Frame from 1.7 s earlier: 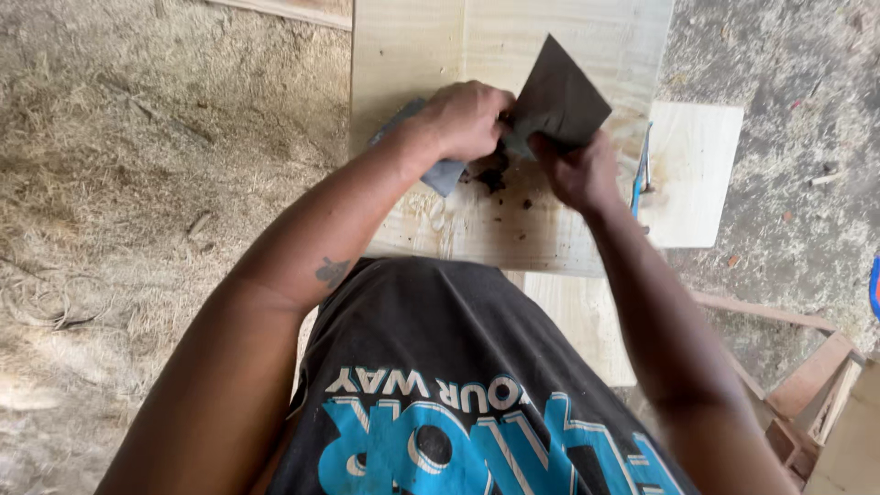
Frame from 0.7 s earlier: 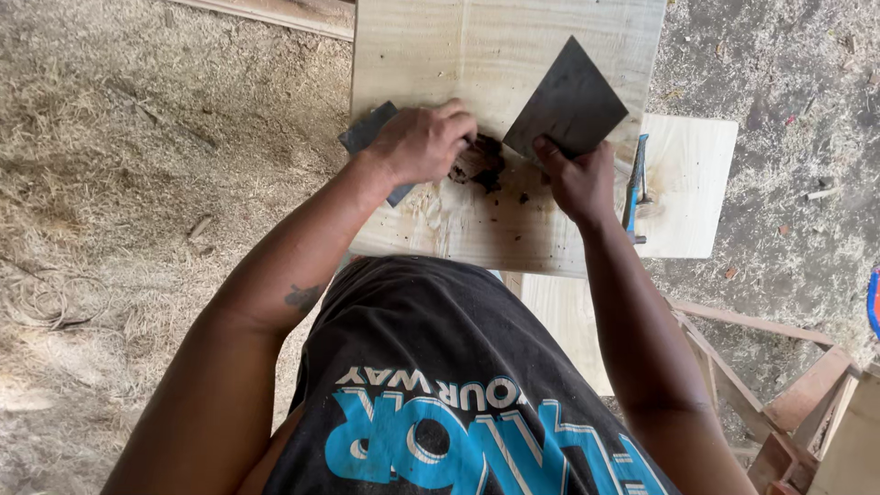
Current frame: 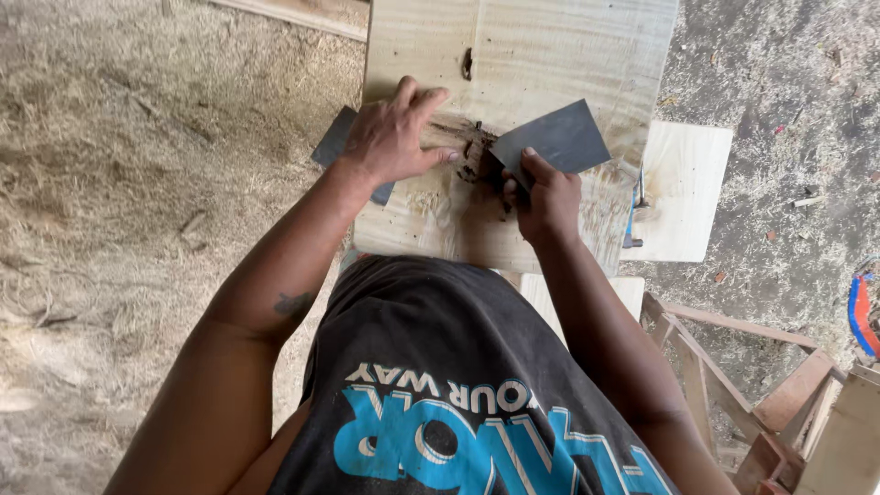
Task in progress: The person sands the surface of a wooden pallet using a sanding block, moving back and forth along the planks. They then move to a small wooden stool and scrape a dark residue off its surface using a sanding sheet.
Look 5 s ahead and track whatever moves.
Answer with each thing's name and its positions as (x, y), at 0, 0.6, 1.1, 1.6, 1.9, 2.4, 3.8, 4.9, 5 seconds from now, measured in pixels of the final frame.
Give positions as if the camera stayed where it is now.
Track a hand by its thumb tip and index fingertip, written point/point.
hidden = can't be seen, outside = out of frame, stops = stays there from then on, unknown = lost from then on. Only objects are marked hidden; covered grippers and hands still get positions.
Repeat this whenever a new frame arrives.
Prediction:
large dark metal scraper sheet: (553, 140) (575, 124) (578, 128) (570, 122) (528, 112) (538, 109) (514, 195) stops
small gray metal scraper sheet: (352, 153) (404, 147) (397, 101) (368, 132) (319, 136) (345, 174) (353, 207) stops
pale wooden board with dark knot: (512, 117) (512, 117) (512, 117) (512, 117) (512, 117) (516, 109) (507, 99) (505, 124) (503, 125)
left hand: (448, 162)/(441, 90) (484, 147)/(483, 132) (483, 112)/(463, 113) (459, 142)/(468, 124) (404, 105)/(369, 46) (405, 108)/(349, 76) (402, 128)/(383, 127) (403, 127)/(371, 137) (406, 129)/(373, 136)
right hand: (529, 153)/(521, 158) (552, 150)/(545, 160) (553, 149)/(552, 148) (543, 146)/(543, 147) (514, 140)/(516, 139) (519, 124)/(519, 127) (511, 190)/(504, 172) (523, 198)/(506, 177) (517, 201)/(502, 178)

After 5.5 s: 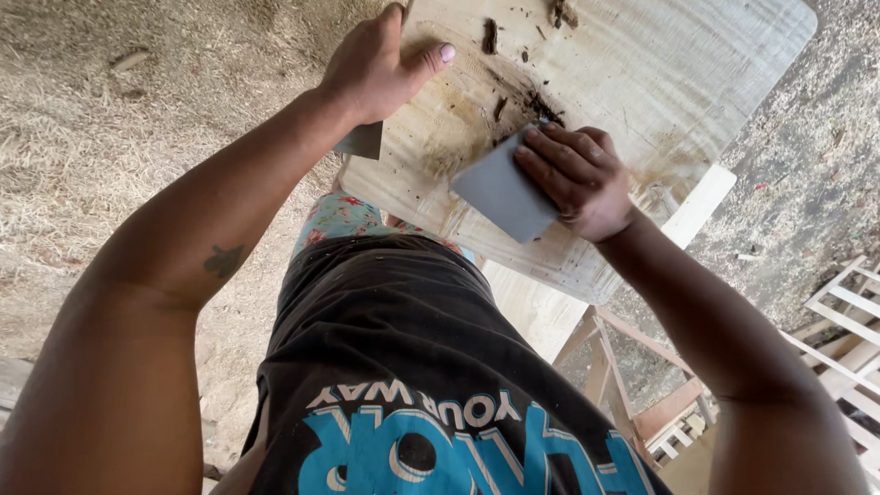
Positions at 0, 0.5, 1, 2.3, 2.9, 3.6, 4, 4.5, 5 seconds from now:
large dark metal scraper sheet: (512, 186) (622, 161) (510, 182) (591, 38) (494, 93) (511, 174) (523, 180) (494, 163) (489, 51)
pale wooden board with dark knot: (571, 96) (573, 88) (567, 93) (558, 86) stops
left hand: (446, 55)/(404, 30) (450, 47)/(408, 50) (451, 50)/(404, 42) (443, 53)/(409, 52) (447, 55)/(427, 44) (447, 51)/(412, 39) (448, 50)/(407, 44) (447, 56)/(407, 48) (443, 59)/(412, 53)
right hand: (509, 177)/(514, 154) (585, 125)/(595, 110) (519, 168)/(515, 140) (570, 76)/(566, 81) (532, 92)/(530, 110) (527, 162)/(524, 134) (529, 164)/(526, 142) (518, 149)/(518, 134) (535, 82)/(531, 94)

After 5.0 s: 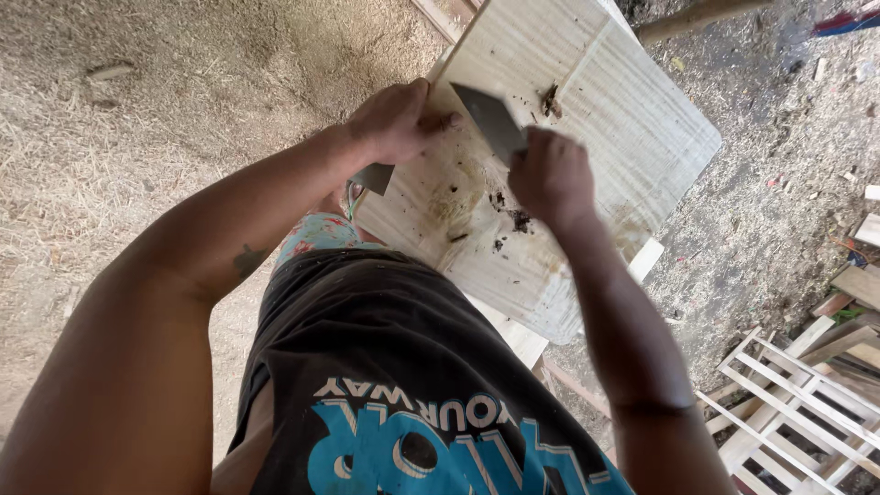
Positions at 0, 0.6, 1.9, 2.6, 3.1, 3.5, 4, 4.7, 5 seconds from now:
large dark metal scraper sheet: (492, 124) (593, 106) (508, 109) (555, 183) (636, 244) (633, 248) (595, 202) (574, 174) (499, 200)
small gray metal scraper sheet: (373, 176) (377, 171) (376, 171) (326, 177) (426, 135) (334, 122) (342, 159) (362, 182) (357, 184)
pale wooden board with dark knot: (536, 154) (537, 151) (534, 144) (540, 163) (540, 163) (540, 163) (537, 165) (542, 177) (540, 174)
left hand: (454, 124)/(425, 115) (461, 123)/(426, 114) (458, 123)/(442, 112) (387, 116)/(390, 113) (505, 191)/(529, 172) (423, 141)/(410, 144) (443, 123)/(394, 118) (439, 127)/(402, 144) (439, 125)/(400, 144)
right hand: (527, 152)/(523, 161) (563, 154)/(570, 144) (520, 137)/(539, 137) (532, 208)/(532, 205) (619, 254)/(629, 240) (607, 253)/(620, 246) (575, 218)/(576, 214) (561, 186)/(569, 178) (508, 211)/(512, 205)

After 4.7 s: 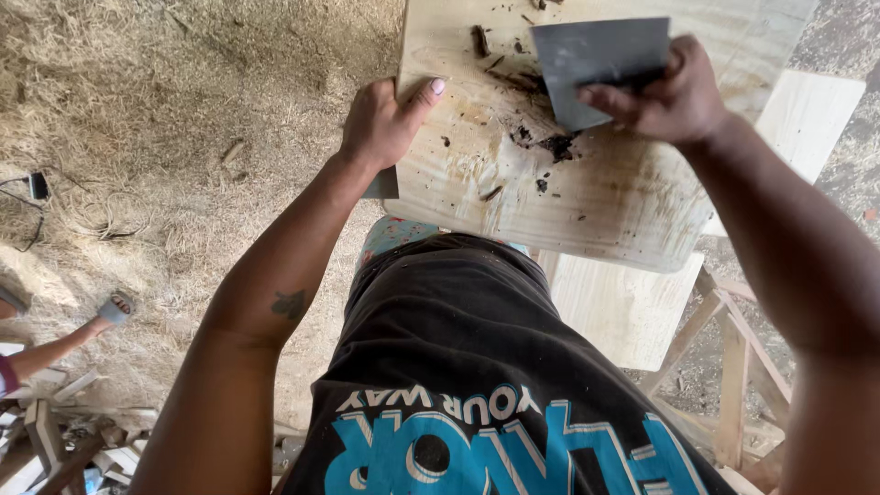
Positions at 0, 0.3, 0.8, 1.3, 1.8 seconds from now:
large dark metal scraper sheet: (598, 69) (512, 143) (619, 205) (669, 91) (666, 85)
pale wooden board with dark knot: (584, 83) (582, 81) (587, 72) (582, 74) (590, 63)
right hand: (585, 92)/(595, 76) (527, 151)/(531, 141) (610, 185)/(610, 177) (636, 123)/(639, 120) (627, 118)/(631, 109)

